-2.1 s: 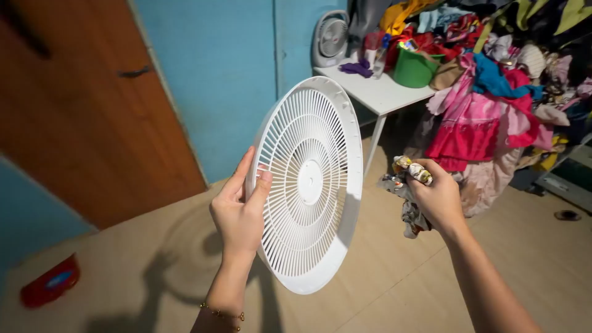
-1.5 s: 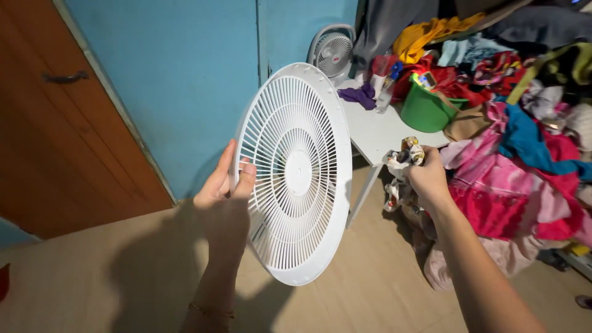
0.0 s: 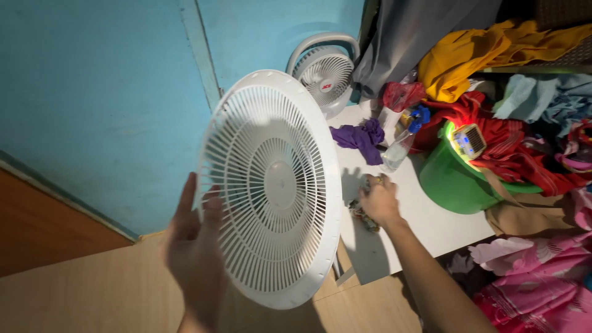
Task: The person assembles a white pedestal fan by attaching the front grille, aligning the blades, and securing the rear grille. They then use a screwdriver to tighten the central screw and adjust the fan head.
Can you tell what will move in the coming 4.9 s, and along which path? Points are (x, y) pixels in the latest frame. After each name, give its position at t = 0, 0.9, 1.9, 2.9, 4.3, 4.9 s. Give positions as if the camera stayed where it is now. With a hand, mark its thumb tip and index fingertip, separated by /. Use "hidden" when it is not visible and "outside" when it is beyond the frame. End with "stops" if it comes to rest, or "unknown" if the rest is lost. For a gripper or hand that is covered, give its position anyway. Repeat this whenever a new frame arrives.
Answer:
white front fan grille: (276, 187) outside hidden hidden hidden hidden
patterned cleaning rag: (364, 209) (380, 215) hidden hidden hidden hidden
left hand: (213, 199)/(190, 179) outside unknown
right hand: (360, 192)/(368, 176) (242, 231)/(236, 234) unknown

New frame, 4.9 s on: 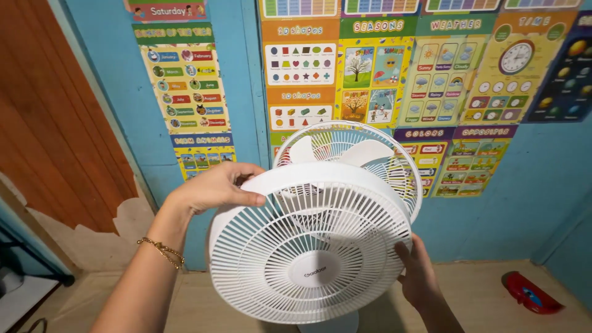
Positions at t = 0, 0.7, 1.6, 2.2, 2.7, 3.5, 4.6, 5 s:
white front fan grille: (312, 250) (350, 212) (353, 184) (349, 184) (348, 184) (347, 182) (344, 186) (344, 187)
left hand: (263, 204)/(270, 184) (333, 167)/(335, 149) (352, 152)/(354, 129) (348, 149)/(353, 128) (349, 146)/(352, 128) (347, 146)/(350, 126) (319, 163)/(298, 132) (320, 163)/(299, 135)
right hand: (400, 242)/(398, 233) (416, 236)/(421, 228) (404, 173)/(410, 160) (399, 169)/(402, 159) (399, 168)/(404, 158) (398, 167)/(406, 155) (403, 167)/(408, 156) (404, 163)/(411, 157)

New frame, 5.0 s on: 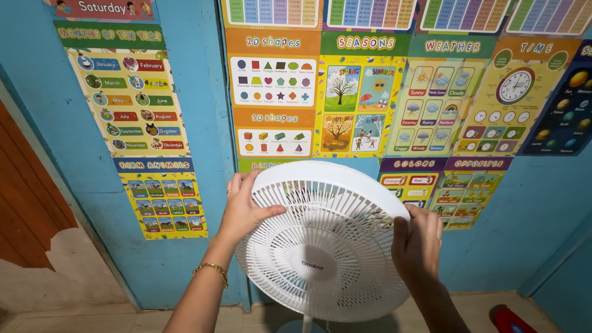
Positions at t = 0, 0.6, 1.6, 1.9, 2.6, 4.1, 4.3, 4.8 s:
white front fan grille: (318, 248) (321, 247) (320, 243) (318, 241) (318, 242) (310, 243) (312, 246) (327, 269)
left hand: (286, 213)/(260, 172) (286, 213)/(260, 173) (260, 218)/(238, 209) (257, 219)/(237, 211) (251, 220)/(233, 213) (372, 242)/(380, 183) (372, 245)/(380, 186) (380, 247)/(377, 187)
right hand: (398, 219)/(405, 209) (352, 197)/(372, 172) (342, 184)/(359, 167) (341, 185)/(359, 167) (384, 217)/(405, 205) (377, 301)/(381, 294) (380, 305)/(382, 300) (410, 324)/(405, 316)

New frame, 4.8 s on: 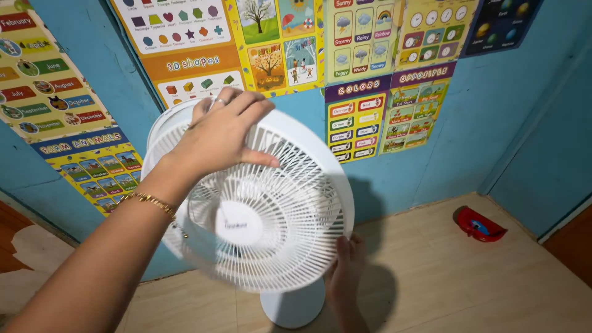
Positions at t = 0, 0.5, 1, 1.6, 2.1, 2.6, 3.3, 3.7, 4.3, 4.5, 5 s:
white front fan grille: (246, 205) (238, 221) (186, 244) (214, 281) outside outside hidden outside (128, 207) (139, 198) (149, 189)
left hand: (278, 171)/(270, 108) (176, 169)/(166, 137) (147, 214)/(152, 180) (64, 283)/(108, 253) outside (40, 315)/(21, 325) outside outside/(53, 221) (113, 160)/(127, 115) (124, 140)/(140, 102) (143, 125)/(154, 94)
right hand: (345, 238)/(343, 233) (361, 238)/(346, 228) (312, 215)/(319, 203) (489, 278)/(463, 283) unknown

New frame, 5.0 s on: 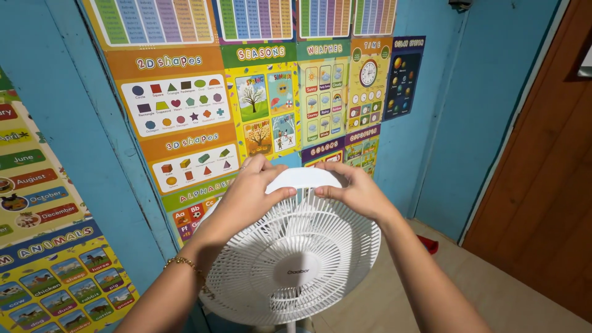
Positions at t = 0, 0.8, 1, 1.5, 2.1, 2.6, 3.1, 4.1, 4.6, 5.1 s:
left hand: (293, 195)/(287, 170) (287, 198)/(282, 173) (287, 198)/(281, 172) (286, 197)/(280, 171) (286, 197)/(279, 172) (285, 197)/(272, 172) (283, 196)/(273, 173) (285, 195)/(274, 170) (237, 242)/(205, 223) (236, 243)/(209, 229)
right hand: (315, 193)/(317, 169) (310, 196)/(312, 169) (309, 195)/(313, 169) (308, 194)/(313, 167) (309, 194)/(312, 167) (310, 195)/(327, 166) (350, 211)/(366, 197) (354, 207)/(367, 198) (363, 205)/(374, 199) (368, 205)/(377, 201)

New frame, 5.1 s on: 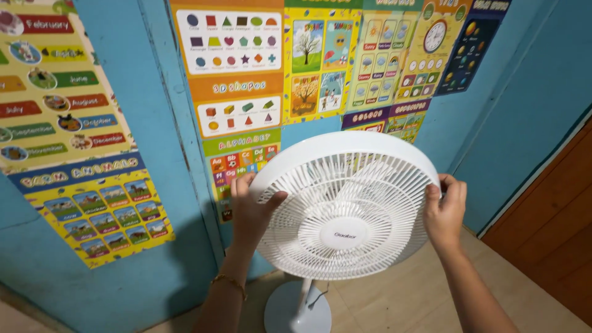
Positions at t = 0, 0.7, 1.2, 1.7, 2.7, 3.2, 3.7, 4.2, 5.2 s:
white front fan grille: (343, 213) (346, 204) (352, 209) (352, 212) (331, 200) (333, 208) (333, 204) (325, 204) (324, 202)
left hand: (286, 196)/(257, 177) (271, 216)/(255, 215) (277, 242)/(266, 235) (266, 251)/(260, 230) (260, 261)/(257, 243) (259, 261)/(260, 251) (266, 264)/(265, 251) (292, 276)/(291, 265) (296, 275)/(293, 260)
right hand: (429, 182)/(437, 180) (436, 185)/(442, 175) (445, 210)/(443, 198) (388, 260)/(391, 258) (297, 266)/(290, 246) (343, 285)/(329, 269) (352, 273)/(348, 251) (358, 269)/(349, 250) (396, 256)/(391, 245)

